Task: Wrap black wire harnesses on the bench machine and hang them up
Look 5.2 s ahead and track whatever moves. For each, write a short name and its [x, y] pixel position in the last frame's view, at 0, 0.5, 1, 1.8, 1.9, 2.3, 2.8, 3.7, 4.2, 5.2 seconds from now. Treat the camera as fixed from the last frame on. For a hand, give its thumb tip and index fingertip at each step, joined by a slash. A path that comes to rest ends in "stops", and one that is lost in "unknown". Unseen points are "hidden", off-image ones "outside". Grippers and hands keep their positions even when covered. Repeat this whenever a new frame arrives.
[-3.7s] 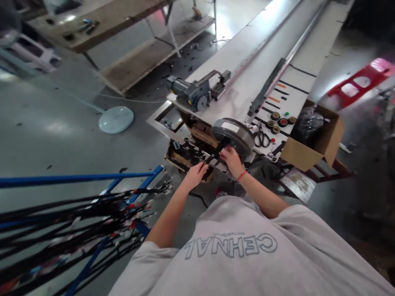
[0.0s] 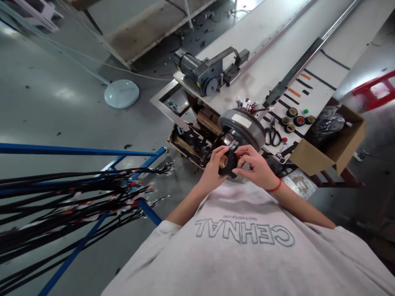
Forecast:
black tape roll: [227, 163] [231, 165] [230, 166] [233, 164] [234, 165] [237, 156] [236, 157] [236, 158] hidden hidden
left hand: [234, 171]/[229, 149] [225, 165]/[235, 159] [228, 166]/[233, 158] [229, 171]/[235, 157] [233, 174]/[232, 154] unknown
right hand: [234, 171]/[241, 170] [239, 166]/[242, 174] [240, 166]/[241, 173] [241, 168]/[243, 170] [241, 167]/[243, 170] [244, 159]/[243, 164] [228, 145]/[225, 145] [238, 168]/[233, 170] [233, 162]/[229, 146] [227, 145]/[231, 145]

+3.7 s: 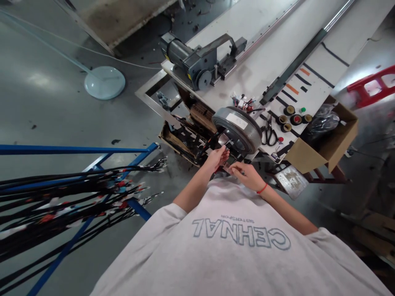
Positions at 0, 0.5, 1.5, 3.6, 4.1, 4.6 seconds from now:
black wire harness: [210, 144] [210, 144] [210, 144] hidden hidden [217, 137]
grey metal lever clamp: [291, 70] [291, 70] [291, 70] [291, 70] [263, 103] [281, 87]
left hand: [227, 144]/[227, 151] [227, 152]/[225, 153] [221, 144]/[217, 148] unknown
right hand: [233, 170]/[228, 172] [228, 162]/[224, 146] [222, 146]/[226, 145] [270, 67]/[275, 69] [263, 88]/[260, 98] [294, 99]/[290, 94]

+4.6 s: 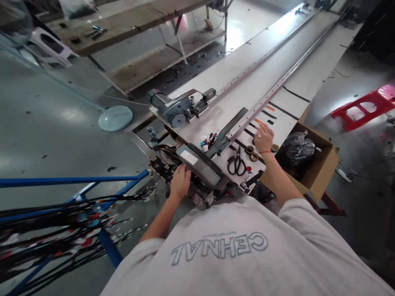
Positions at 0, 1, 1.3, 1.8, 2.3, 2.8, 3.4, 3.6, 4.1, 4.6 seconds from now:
black wire harness: [185, 169] [159, 195] [177, 188] [182, 183] [179, 184] [175, 187] [183, 185] [184, 185] [169, 200] [170, 196]
left hand: [188, 172]/[191, 168] [141, 222]/[139, 229] [181, 197]/[178, 199] [185, 184]/[184, 193] [183, 181]/[183, 188] [176, 191]/[176, 197] [184, 186]/[185, 193] [184, 188]/[186, 193] [164, 221]/[160, 230] [158, 216]/[158, 224]
right hand: [255, 132]/[254, 127] [258, 148]/[269, 142] [251, 168]/[261, 172] stops

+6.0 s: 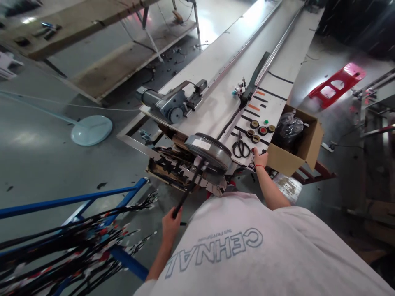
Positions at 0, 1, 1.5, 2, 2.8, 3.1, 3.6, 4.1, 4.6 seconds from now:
black wire harness: [194, 179] [191, 178] [194, 170] [227, 126] [227, 126] [227, 126] [195, 170] [207, 168] [211, 165]
black scissors: [241, 146] [241, 146] [241, 146] [241, 146] [241, 176] [199, 175] [245, 180] [238, 148] [238, 148]
left hand: [182, 208]/[180, 216] [191, 174]/[197, 180] [195, 162]/[199, 168] [210, 166]/[204, 169] [193, 156]/[188, 153] [193, 156]/[186, 149] [197, 164]/[203, 168] [214, 164]/[213, 171] [209, 168]/[207, 171]
right hand: [255, 148]/[263, 152] [240, 136]/[243, 133] unknown

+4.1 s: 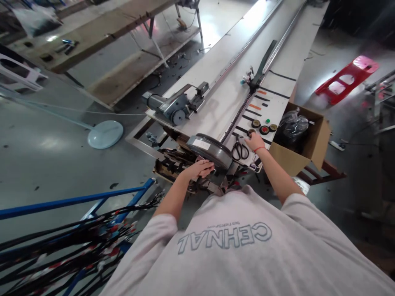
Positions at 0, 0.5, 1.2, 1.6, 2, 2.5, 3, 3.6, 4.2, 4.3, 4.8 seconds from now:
black wire harness: [207, 167] [210, 163] [205, 170] [194, 167] [189, 167] [193, 165] [194, 174] [187, 182] [192, 180] [194, 177] [195, 177]
left hand: [215, 163]/[214, 170] [210, 168]/[209, 171] [202, 183]/[200, 191] [193, 169]/[197, 174] [190, 165]/[196, 168] [195, 166]/[200, 170] [203, 175]/[203, 173] [193, 192]/[195, 198] [198, 184]/[198, 192] [200, 181]/[199, 188] [200, 183]/[200, 187]
right hand: [247, 138]/[251, 137] [259, 125]/[266, 123] [259, 126]/[267, 123] [221, 166]/[213, 160] [203, 161]/[202, 159] [205, 167]/[201, 165] [200, 167]/[193, 156] [257, 146]/[268, 150] stops

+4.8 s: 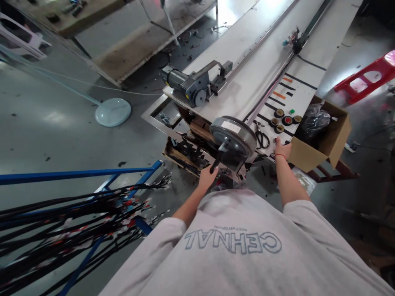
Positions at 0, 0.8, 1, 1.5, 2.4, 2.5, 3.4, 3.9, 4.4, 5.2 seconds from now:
black wire harness: [217, 161] [213, 168] [216, 163] [219, 157] [248, 117] [249, 117] [258, 103] [262, 100] [264, 98] [266, 93]
left hand: [217, 168]/[216, 173] [204, 182]/[207, 181] [209, 174]/[211, 172] [219, 161]/[220, 164] [209, 176]/[209, 183] [209, 177]/[209, 183] [218, 162]/[219, 168] [214, 154]/[218, 156] [207, 143]/[215, 146] [211, 170]/[211, 178]

